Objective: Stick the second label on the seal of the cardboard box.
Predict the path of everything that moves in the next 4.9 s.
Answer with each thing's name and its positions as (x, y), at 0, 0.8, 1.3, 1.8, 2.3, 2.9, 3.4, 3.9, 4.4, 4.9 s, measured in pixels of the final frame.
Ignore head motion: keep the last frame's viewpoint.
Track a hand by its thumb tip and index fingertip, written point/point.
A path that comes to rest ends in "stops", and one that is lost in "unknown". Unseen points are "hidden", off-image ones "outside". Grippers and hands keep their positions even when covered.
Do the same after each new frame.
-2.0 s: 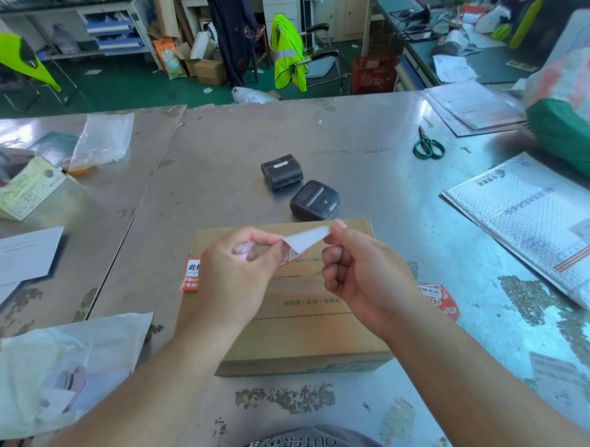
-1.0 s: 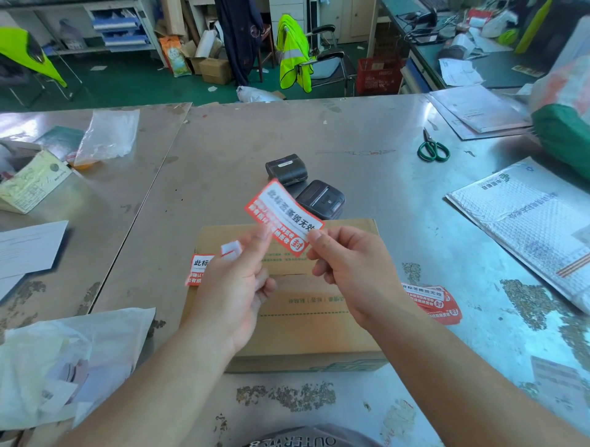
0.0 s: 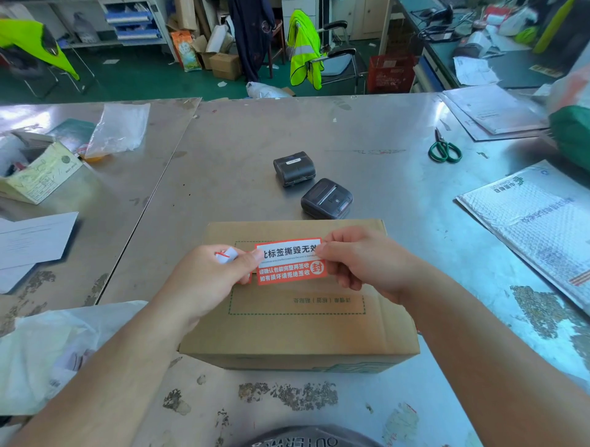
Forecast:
crumpled white backing paper: (226, 254) (237, 252) (245, 254) (240, 255) (236, 254) (194, 273) (186, 271) (209, 256) (219, 258) (242, 260)
left hand: (259, 246)/(247, 273) (262, 248)/(239, 269) (263, 251)/(241, 269) (265, 253)/(236, 264) (262, 257)/(230, 266) (229, 276)/(195, 287) (214, 261)/(188, 288) (236, 246)/(206, 259) (246, 256)/(221, 267) (262, 258)/(240, 266)
right hand: (316, 251)/(324, 265) (301, 251)/(316, 265) (304, 256)/(317, 266) (301, 254)/(332, 257) (297, 274)/(329, 260) (296, 273)/(329, 261) (298, 272)/(330, 262) (298, 272)/(332, 262) (298, 270)/(333, 264) (314, 259)/(332, 261)

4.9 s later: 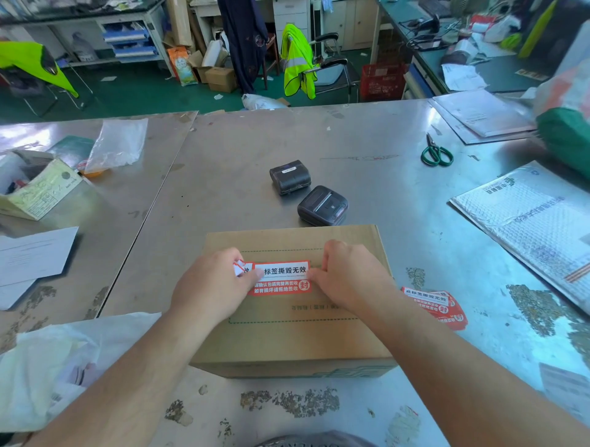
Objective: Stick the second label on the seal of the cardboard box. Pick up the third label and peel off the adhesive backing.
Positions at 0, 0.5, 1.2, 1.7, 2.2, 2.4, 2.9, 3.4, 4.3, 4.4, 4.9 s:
red and white seal label: (427, 300) (427, 300) (427, 300) (417, 296) (414, 296) (414, 297) (422, 291) (419, 243) (325, 248) (325, 248) (317, 247)
crumpled white backing paper: (240, 267) (290, 258) (353, 256) (334, 239) (337, 248) (336, 247) (334, 250) (319, 243) (276, 242) stops
left hand: (260, 266)/(238, 274) (311, 259)/(291, 262) (374, 271)/(357, 259) (344, 245)/(340, 240) (342, 248)/(353, 245) (342, 247)/(354, 244) (355, 258)/(348, 250) (337, 238)/(343, 238) (306, 237)/(299, 244) (305, 237)/(298, 242) (301, 238)/(303, 246)
right hand: (310, 264)/(328, 266) (365, 247)/(383, 262) (443, 273)/(453, 294) (420, 291)/(455, 298) (428, 301)/(451, 299) (432, 302)/(448, 303) (430, 294)/(425, 293) (434, 244)/(430, 240) (345, 238)/(350, 242) (344, 236)/(349, 241) (329, 238)/(345, 224)

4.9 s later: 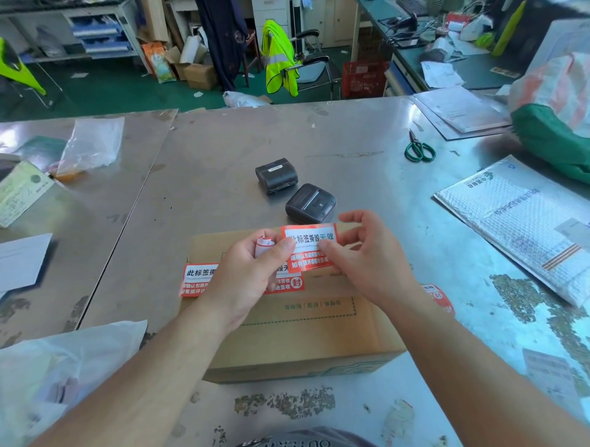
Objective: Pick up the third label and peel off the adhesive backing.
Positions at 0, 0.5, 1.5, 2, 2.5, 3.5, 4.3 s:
red and white seal label: (310, 247) (300, 242) (313, 253) (328, 253) (341, 261) (342, 257) (332, 258)
crumpled white backing paper: (265, 245) (260, 240) (276, 249) (278, 249) (292, 251) (301, 250) (296, 250)
left hand: (293, 238)/(295, 246) (287, 234)/(293, 245) (298, 245)/(315, 259) (317, 243)/(322, 247) (327, 260)/(334, 259) (333, 255)/(338, 254) (329, 255)/(333, 256)
right hand: (321, 237)/(336, 222) (318, 243)/(303, 241) (333, 255)/(303, 249) (351, 245)/(318, 248) (363, 251)/(331, 256) (375, 248)/(329, 250) (355, 253)/(325, 266)

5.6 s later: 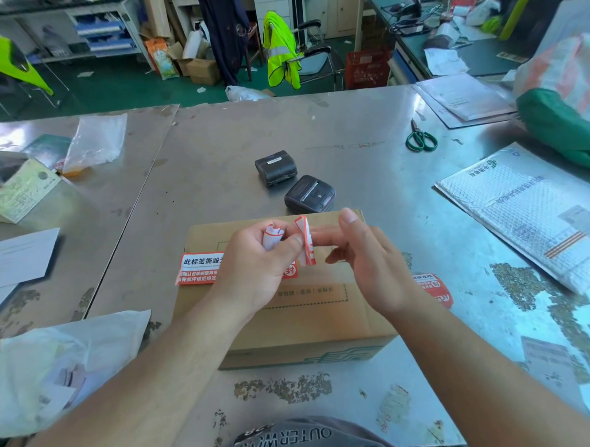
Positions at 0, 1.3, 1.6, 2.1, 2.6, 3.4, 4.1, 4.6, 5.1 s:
red and white seal label: (305, 240) (331, 251) (335, 249) (342, 247) (344, 227) (333, 243) (350, 229) (346, 227) (339, 231)
crumpled white backing paper: (273, 237) (297, 247) (298, 246) (301, 242) (267, 251) (275, 246) (256, 246) (255, 227) (290, 253)
left hand: (300, 234)/(301, 248) (330, 246)/(329, 258) (332, 246)/(329, 257) (339, 247)/(337, 254) (289, 236)/(294, 233) (288, 244)/(300, 231) (274, 220)/(280, 214) (293, 216)/(285, 221) (325, 245)/(312, 245)
right hand: (346, 208)/(295, 233) (338, 222)/(317, 251) (343, 218)/(321, 245) (351, 214)/(325, 238) (362, 204)/(348, 216) (352, 217)/(354, 236) (369, 208)/(369, 220) (363, 208)/(362, 219) (348, 213)/(347, 227)

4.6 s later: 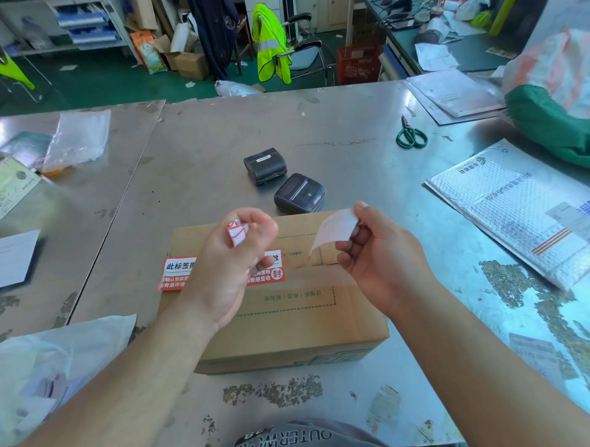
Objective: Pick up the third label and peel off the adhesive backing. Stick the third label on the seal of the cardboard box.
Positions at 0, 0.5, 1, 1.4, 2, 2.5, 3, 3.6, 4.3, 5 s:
red and white seal label: (334, 229) (326, 234) (260, 204) (266, 207) (294, 204) (319, 210) (304, 251) (304, 261) (303, 232) (309, 247)
crumpled white backing paper: (237, 232) (276, 258) (219, 236) (226, 240) (256, 247) (251, 264) (224, 243) (240, 254) (240, 231) (248, 238)
left hand: (277, 221)/(269, 226) (311, 249)/(298, 249) (254, 210)/(246, 226) (258, 212)/(255, 221) (295, 243)/(292, 223) (256, 237)/(274, 243) (260, 233)/(259, 240) (277, 251)/(268, 269) (277, 223)/(273, 237) (286, 239)/(270, 256)
right hand: (351, 209)/(349, 221) (335, 215)/(334, 231) (321, 220)/(314, 231) (291, 232)/(290, 244) (322, 216)/(317, 232) (347, 227)/(341, 239) (335, 248)/(339, 262) (333, 254)/(338, 272) (324, 222)/(335, 244) (325, 236)/(341, 253)

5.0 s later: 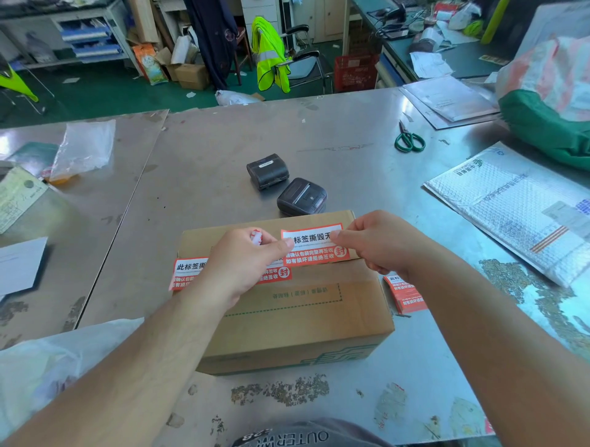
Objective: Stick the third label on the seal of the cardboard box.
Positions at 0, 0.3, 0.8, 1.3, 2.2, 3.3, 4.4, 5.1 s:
red and white seal label: (314, 245) (315, 254) (317, 257) stops
crumpled white backing paper: (256, 238) (267, 240) (273, 243) (276, 245) (279, 246) (277, 242) (279, 250) (265, 257)
left hand: (292, 238)/(278, 254) (294, 245)/(276, 259) (295, 249)/(278, 261) (296, 254)/(279, 263) (297, 255)/(277, 263) (292, 240)/(269, 252) (306, 266)/(273, 261) (289, 253)/(277, 260)
right hand: (330, 235)/(345, 250) (332, 241)/(350, 257) (335, 244)/(347, 258) (334, 243)/(346, 251) (335, 246)/(347, 253) (337, 237)/(361, 250) (328, 265)/(362, 259) (341, 254)/(365, 269)

